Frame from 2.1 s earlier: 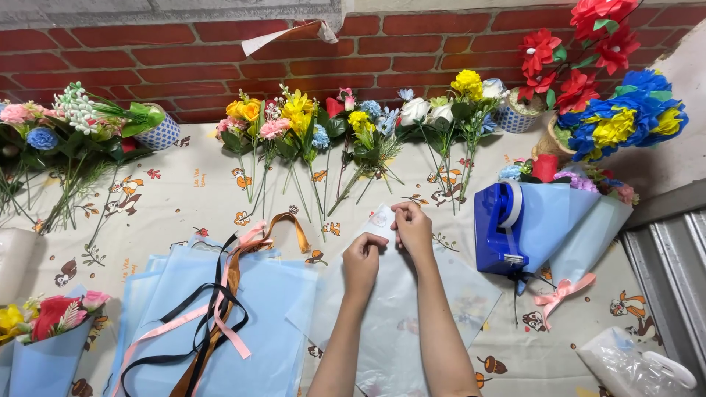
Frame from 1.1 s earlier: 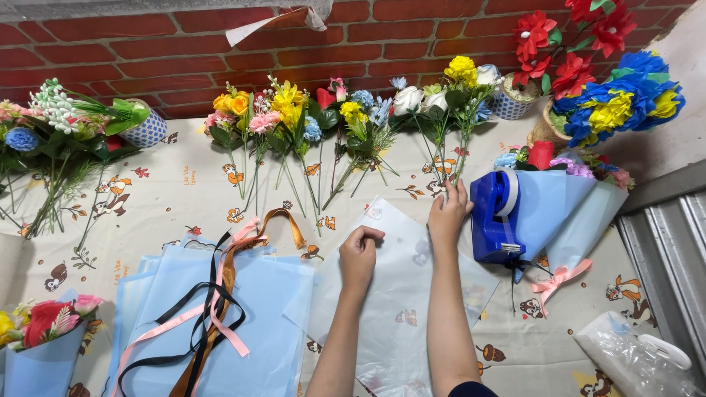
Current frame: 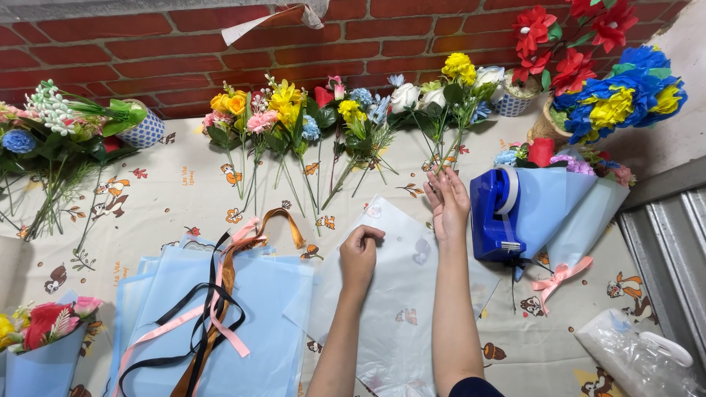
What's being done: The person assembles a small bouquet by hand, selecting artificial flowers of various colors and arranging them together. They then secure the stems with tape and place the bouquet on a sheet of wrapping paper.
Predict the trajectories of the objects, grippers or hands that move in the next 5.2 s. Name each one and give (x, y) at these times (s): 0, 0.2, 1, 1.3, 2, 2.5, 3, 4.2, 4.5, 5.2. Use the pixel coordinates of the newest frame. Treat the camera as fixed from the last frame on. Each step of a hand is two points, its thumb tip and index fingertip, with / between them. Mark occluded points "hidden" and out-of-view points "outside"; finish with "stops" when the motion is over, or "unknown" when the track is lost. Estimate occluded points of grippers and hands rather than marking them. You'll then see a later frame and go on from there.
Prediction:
pale blue rose: (479, 96) (478, 96) (490, 72) (401, 93) (307, 162) (334, 146) (402, 163) (382, 170) (393, 169) (391, 169)
left hand: (366, 242)/(382, 237) (366, 241)/(382, 237) (367, 241)/(383, 238) (367, 242)/(382, 238) (358, 228)/(359, 217) (365, 227)/(372, 224) (398, 241)/(406, 239) (404, 248)/(412, 259) (407, 246)/(412, 249) (409, 244)/(413, 243)
right hand: (443, 180)/(447, 169) (445, 180)/(445, 169) (444, 179)/(445, 169) (421, 185)/(419, 178) (366, 251)/(361, 241) (377, 208)/(365, 209) (401, 191)/(390, 190) (391, 198)/(380, 200) (395, 194)/(388, 197) (392, 195)/(401, 206)

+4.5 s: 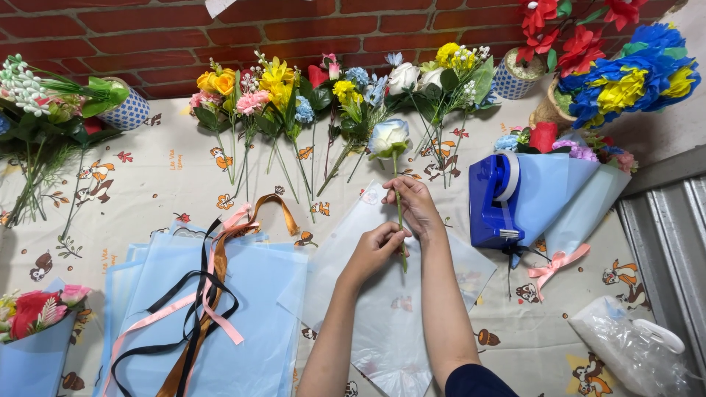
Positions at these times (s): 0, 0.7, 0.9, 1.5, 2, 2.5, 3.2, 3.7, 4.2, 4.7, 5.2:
pale blue rose: (392, 154) (390, 154) (396, 152) (366, 140) (369, 137) (371, 136) (327, 135) (323, 136) (313, 137) (308, 137) (370, 135)
white rose: (407, 86) (407, 86) (407, 86) (407, 86) (410, 90) (408, 92) (371, 129) (381, 99) (380, 88) stops
left hand: (404, 233)/(409, 236) (406, 232)/(411, 230) (400, 228)/(409, 231) (383, 218)/(390, 219) (380, 217)/(388, 217) (378, 215)/(390, 210) (353, 210)/(361, 192) (353, 208)/(363, 191) (349, 209)/(357, 192) (347, 208)/(356, 195) (364, 210)/(381, 209)
right hand: (393, 180)/(385, 183) (390, 181)/(398, 192) (391, 178)/(400, 190) (435, 177)/(434, 158) (413, 175)/(416, 167) (416, 172)/(417, 160) (370, 222)/(374, 215) (397, 175)/(396, 168) (398, 175)/(399, 158) (392, 180)/(383, 167) (383, 183)/(375, 173)

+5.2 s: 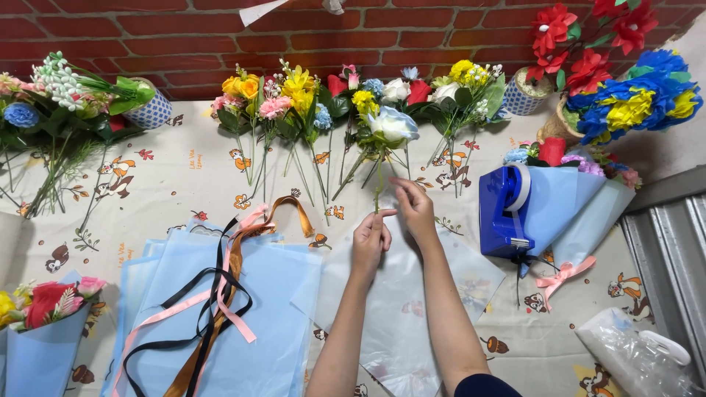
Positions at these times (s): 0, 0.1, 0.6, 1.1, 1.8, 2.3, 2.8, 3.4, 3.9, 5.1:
pale blue rose: (388, 141) (379, 144) (425, 148) (436, 146) (432, 143) (432, 142) (448, 133) (413, 141) (416, 138) (467, 149)
small blue pompom flower stem: (320, 126) (320, 126) (320, 126) (320, 126) (329, 104) (411, 116) (429, 128) (385, 138) (393, 144) (436, 141)
left hand: (379, 213)/(396, 212) (383, 215)/(390, 210) (369, 212)/(376, 210) (324, 219)/(317, 208) (340, 209)/(342, 204) (381, 225)/(382, 221) (392, 233)/(391, 229) (390, 219)/(387, 221) (394, 228)/(388, 225) (336, 214)/(333, 199)
right hand: (398, 188)/(391, 178) (408, 188)/(398, 181) (394, 194)/(388, 191) (403, 189)/(397, 184) (398, 190)/(393, 184) (399, 191)/(396, 180) (404, 188)/(403, 178) (381, 200)/(381, 195) (387, 193)/(385, 184) (408, 192)/(404, 191)

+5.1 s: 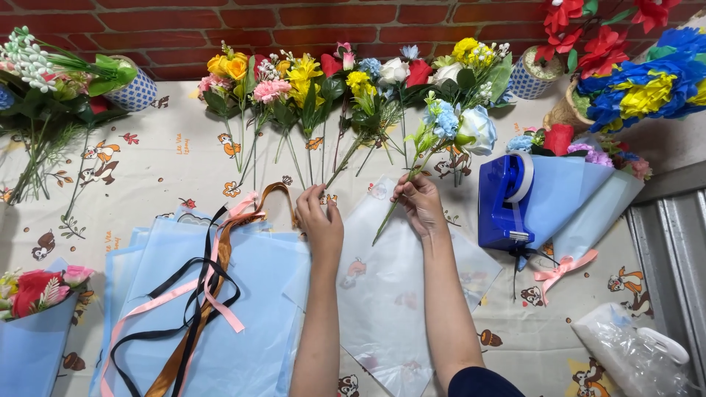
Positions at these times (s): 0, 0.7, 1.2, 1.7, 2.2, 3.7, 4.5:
pale blue rose: (468, 137) (445, 130) (435, 131) (433, 124) (420, 122) (389, 125) (413, 127)
small blue pompom flower stem: (436, 127) (413, 126) (404, 127) (399, 122) (395, 116) (388, 122) hidden
yellow lily stem with leaves: (306, 86) (307, 90) (355, 91) (418, 130) (400, 128) (425, 142) (394, 136)
left hand: (329, 204)/(325, 188) (310, 169)/(300, 157) (341, 188)/(341, 187) (385, 220)/(383, 218) (390, 219)/(386, 209) (386, 210)/(396, 226) (377, 208)/(379, 221)
right hand: (404, 182)/(401, 180) (390, 182)/(390, 179) (387, 184)/(390, 185) (387, 186)/(396, 185) (385, 189)/(393, 185) (378, 202)/(385, 201) (372, 195)/(378, 194)

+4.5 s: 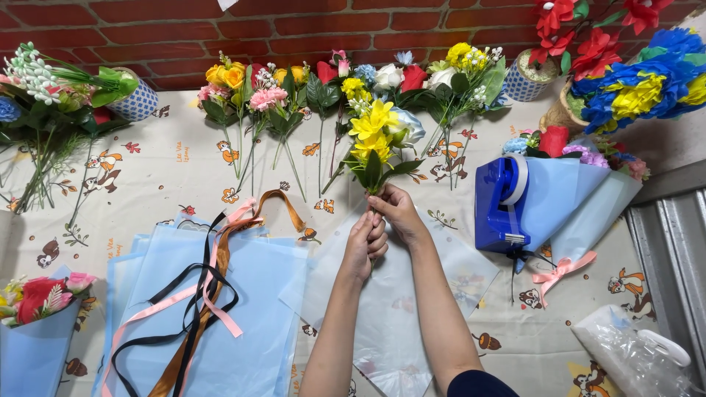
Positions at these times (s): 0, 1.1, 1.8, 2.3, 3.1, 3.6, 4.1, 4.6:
small blue pompom flower stem: hidden hidden hidden (357, 128) (358, 132) (378, 119) (376, 114) (382, 114)
yellow lily stem with leaves: (374, 138) (363, 135) (366, 134) (379, 137) (381, 136) (399, 126) (398, 127) (404, 124)
pink carnation stem: (269, 105) (269, 105) (269, 105) (269, 105) (269, 105) (269, 105) (270, 103) (329, 106)
left hand: (371, 210)/(374, 223) (367, 209)/(370, 221) (367, 208)/(372, 220) (371, 209)/(376, 219) (377, 213)/(385, 216) (347, 207)/(345, 200) (294, 176)/(293, 176) (340, 191)/(337, 189)
right hand: (367, 197)/(372, 197) (368, 196)/(368, 196) (363, 198)/(365, 196) (369, 197)/(368, 197) (370, 195)/(375, 199) (378, 189)/(383, 189) stops

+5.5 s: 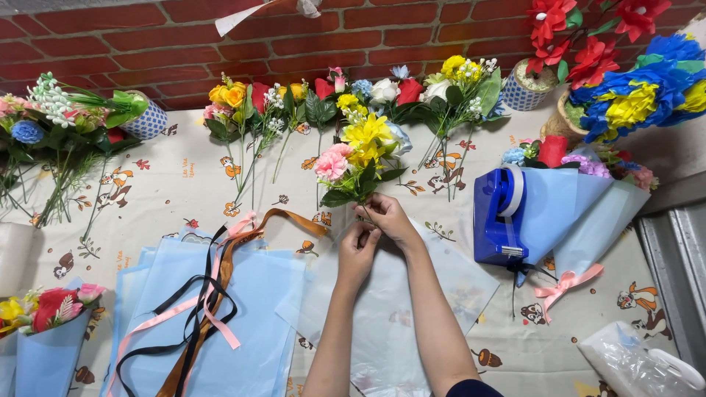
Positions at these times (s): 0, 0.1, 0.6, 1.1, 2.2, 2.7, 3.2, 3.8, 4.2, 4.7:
pale blue rose: (399, 141) (397, 143) (389, 142) (385, 136) (397, 126) (404, 133) (389, 122) (359, 135) (339, 140) (349, 137)
small blue pompom flower stem: hidden hidden hidden hidden hidden hidden hidden (371, 144) (356, 138) (370, 137)
yellow lily stem with leaves: (370, 143) (370, 144) (359, 143) (348, 145) (366, 146) (345, 145) (364, 146) (405, 151) (378, 143) (395, 142)
pink carnation stem: (334, 170) (338, 168) (329, 177) (460, 164) (399, 146) (379, 148) (400, 142) (390, 128) hidden hidden
left hand: (376, 228)/(375, 233) (376, 227)/(375, 232) (375, 230)/(374, 234) (349, 226)/(351, 219) (364, 224)/(376, 228) (373, 222)/(381, 228) (376, 223)/(387, 232) (382, 227)/(385, 231) (371, 222)/(375, 220) (378, 222)/(384, 227)
right hand: (352, 207)/(360, 207) (349, 212)/(358, 211) (366, 222)/(367, 217) (417, 213)/(417, 213) (371, 205)/(379, 203) (361, 204)/(363, 209) (372, 203)/(373, 212) (383, 211)/(368, 207) (370, 213)/(356, 196) (374, 205)/(369, 203)

